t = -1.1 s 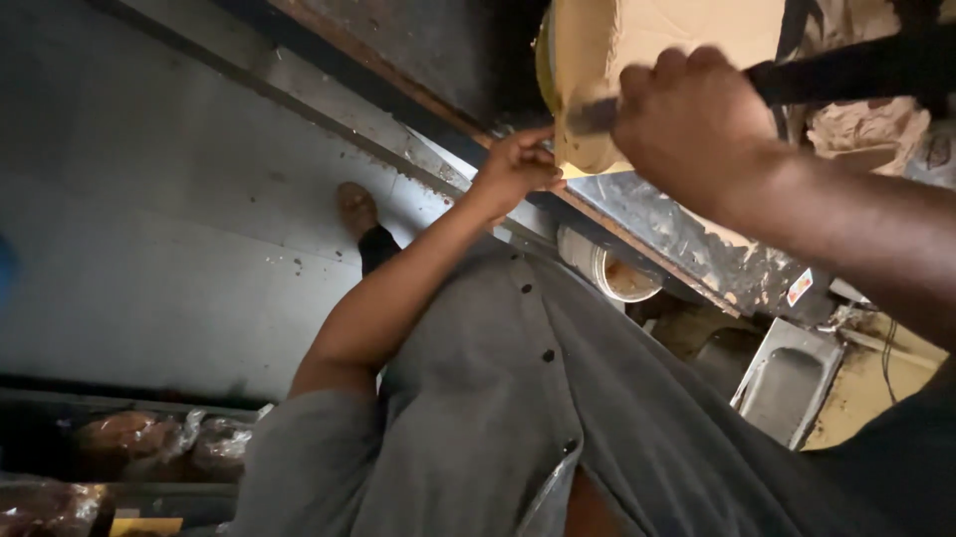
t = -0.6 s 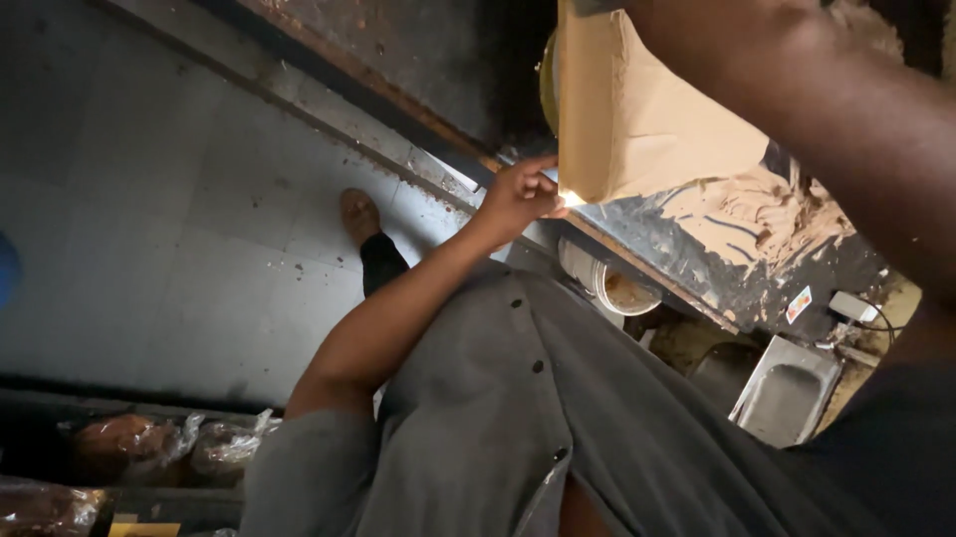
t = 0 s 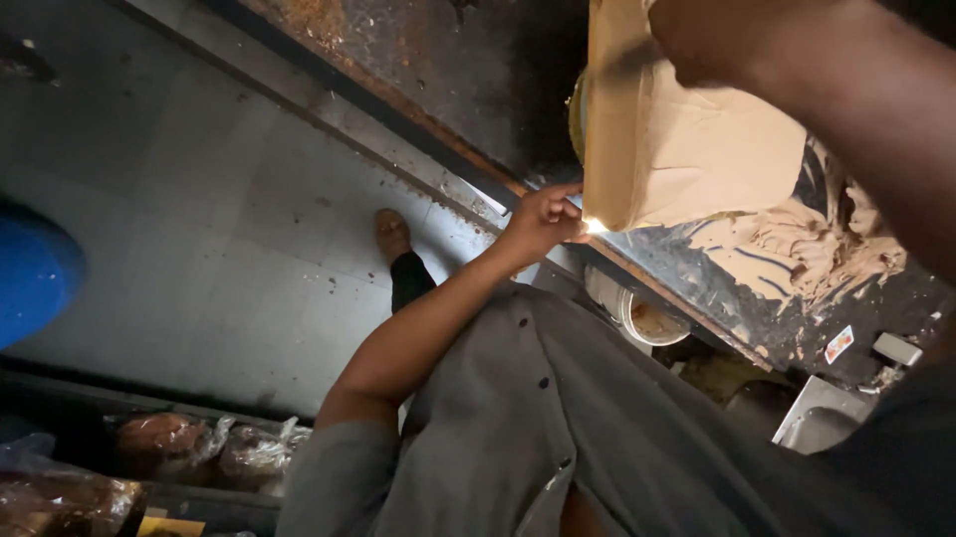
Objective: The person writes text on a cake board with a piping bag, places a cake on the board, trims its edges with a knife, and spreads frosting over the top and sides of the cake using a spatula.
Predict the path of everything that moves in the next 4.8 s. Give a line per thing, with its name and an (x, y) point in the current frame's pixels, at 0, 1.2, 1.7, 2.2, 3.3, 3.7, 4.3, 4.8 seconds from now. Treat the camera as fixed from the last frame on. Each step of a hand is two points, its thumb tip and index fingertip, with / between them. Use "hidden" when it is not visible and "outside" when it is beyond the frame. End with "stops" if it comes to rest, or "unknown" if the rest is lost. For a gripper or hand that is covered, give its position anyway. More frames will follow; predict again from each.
frosted square cake on gold board: (690, 119) (697, 118) (689, 137) (692, 122) (686, 129) (695, 129) (693, 170) (704, 109)
long metal spatula with black handle: (635, 60) (786, 171) (627, 37) hidden hidden (725, 285) (735, 262) (715, 227)
left hand: (582, 227)/(590, 187) (575, 218)/(583, 190) (573, 227)/(583, 199) (577, 229)/(586, 198) (578, 211)/(586, 196) (601, 223)/(600, 209) (599, 208)/(600, 199) (596, 206)/(594, 188)
right hand: (706, 63)/(697, 53) (704, 224)/(675, 206) (686, 95)/(665, 78) (681, 79)/(664, 65) (895, 220)/(905, 222) (731, 293)/(733, 291) (731, 263)/(726, 262) (713, 251)/(721, 221)

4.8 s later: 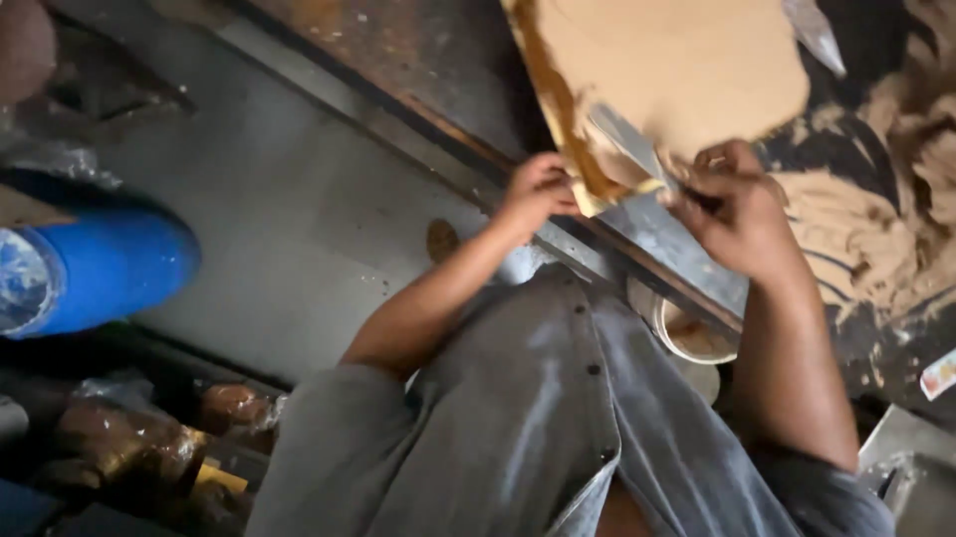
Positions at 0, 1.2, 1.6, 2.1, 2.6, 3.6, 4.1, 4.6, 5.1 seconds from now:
frosted square cake on gold board: (665, 67) (649, 67) (648, 59) (639, 41) (625, 102) (631, 88) (631, 88) (605, 118) (662, 111)
long metal spatula with black handle: (665, 179) outside outside outside outside outside (812, 305) (791, 288) (726, 213)
left hand: (573, 180)/(574, 164) (572, 171)/(575, 158) (571, 171)/(573, 159) (570, 171)/(573, 154) (548, 164)/(555, 140) (735, 220)/(740, 216) (686, 266)/(689, 244) (576, 217)/(589, 179) (553, 194)/(557, 161)
right hand: (665, 205)/(670, 172) (584, 22)/(553, 33) (575, 6)/(559, 12) (575, 59)/(546, 80) (596, 54)/(587, 55) (934, 350)/outside (829, 309)/(836, 307) (807, 297)/(790, 298) (716, 208)/(716, 197)

